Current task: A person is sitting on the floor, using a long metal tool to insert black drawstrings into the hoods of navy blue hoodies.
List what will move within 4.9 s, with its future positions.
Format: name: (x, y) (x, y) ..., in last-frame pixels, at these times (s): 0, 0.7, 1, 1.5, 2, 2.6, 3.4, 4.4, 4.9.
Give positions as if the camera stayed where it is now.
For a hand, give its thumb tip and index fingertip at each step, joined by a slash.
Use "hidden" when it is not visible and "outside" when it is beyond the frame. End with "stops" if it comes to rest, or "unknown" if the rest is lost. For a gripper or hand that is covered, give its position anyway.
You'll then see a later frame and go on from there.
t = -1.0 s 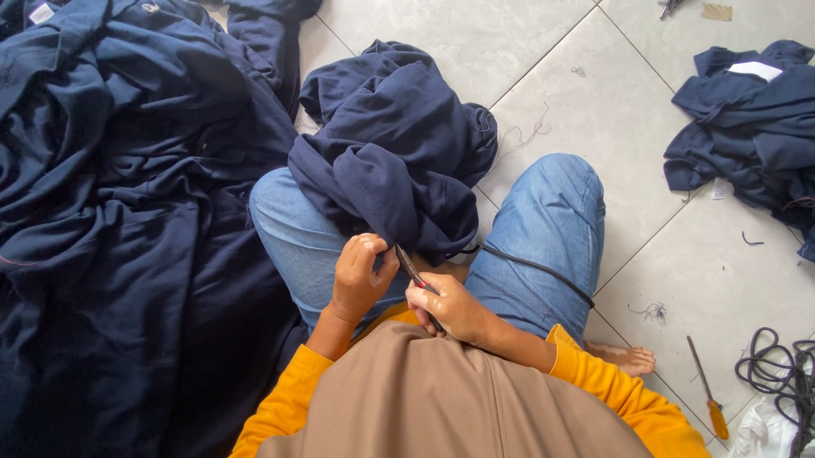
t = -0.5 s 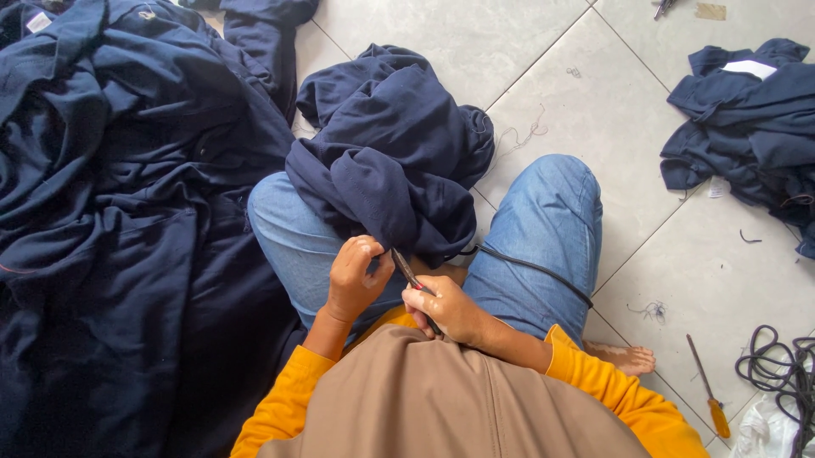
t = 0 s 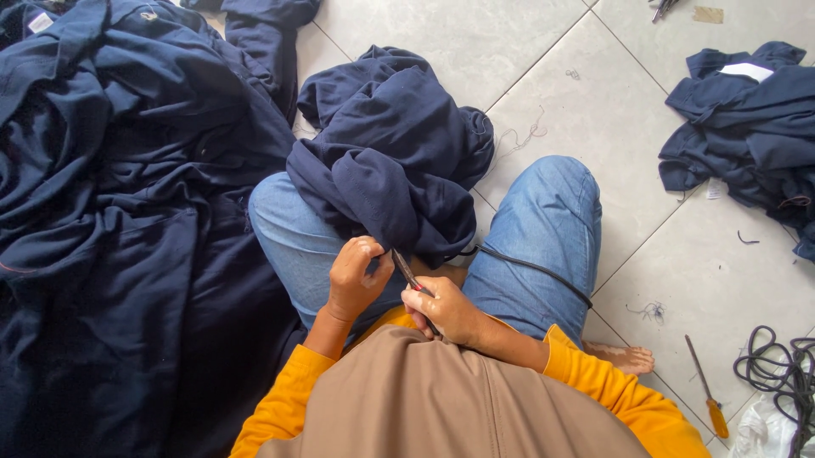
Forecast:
black-handled needle-nose pliers: (415, 285) (413, 287) (416, 285) (441, 260) (434, 238) (443, 178) (458, 218) (447, 263) (746, 367)
left hand: (382, 248)/(384, 253) (379, 255)/(377, 253) (378, 255)/(376, 253) (362, 237)/(364, 229) (373, 224)/(372, 222) (395, 232)/(394, 227) (387, 199)/(389, 200) (406, 206)/(401, 194) (391, 198)/(394, 190)
right hand: (402, 295)/(406, 311) (408, 286)/(400, 315) (412, 277)/(401, 308) (426, 290)/(415, 282) (417, 245)/(407, 247) (429, 209)/(419, 173) (454, 230)/(431, 228) (451, 262)/(434, 276) (742, 339)/(761, 346)

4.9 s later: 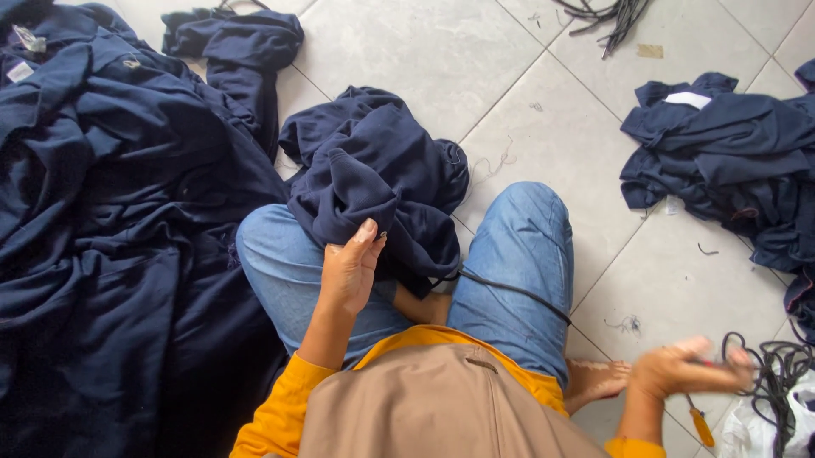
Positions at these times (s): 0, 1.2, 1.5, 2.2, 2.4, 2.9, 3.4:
black-handled needle-nose pliers: (713, 366) (408, 281) (410, 282) stops
left hand: (371, 223)/(373, 216) (370, 228)/(373, 221) (375, 228)/(376, 216) (376, 231)/(375, 215) (378, 232)/(376, 215) (383, 234)/(380, 217) (384, 241)/(380, 223)
right hand: (706, 340)/(724, 345) (402, 287)/(396, 304) (403, 283)/(396, 305) (404, 284)/(396, 303) (404, 283)/(398, 304) stops

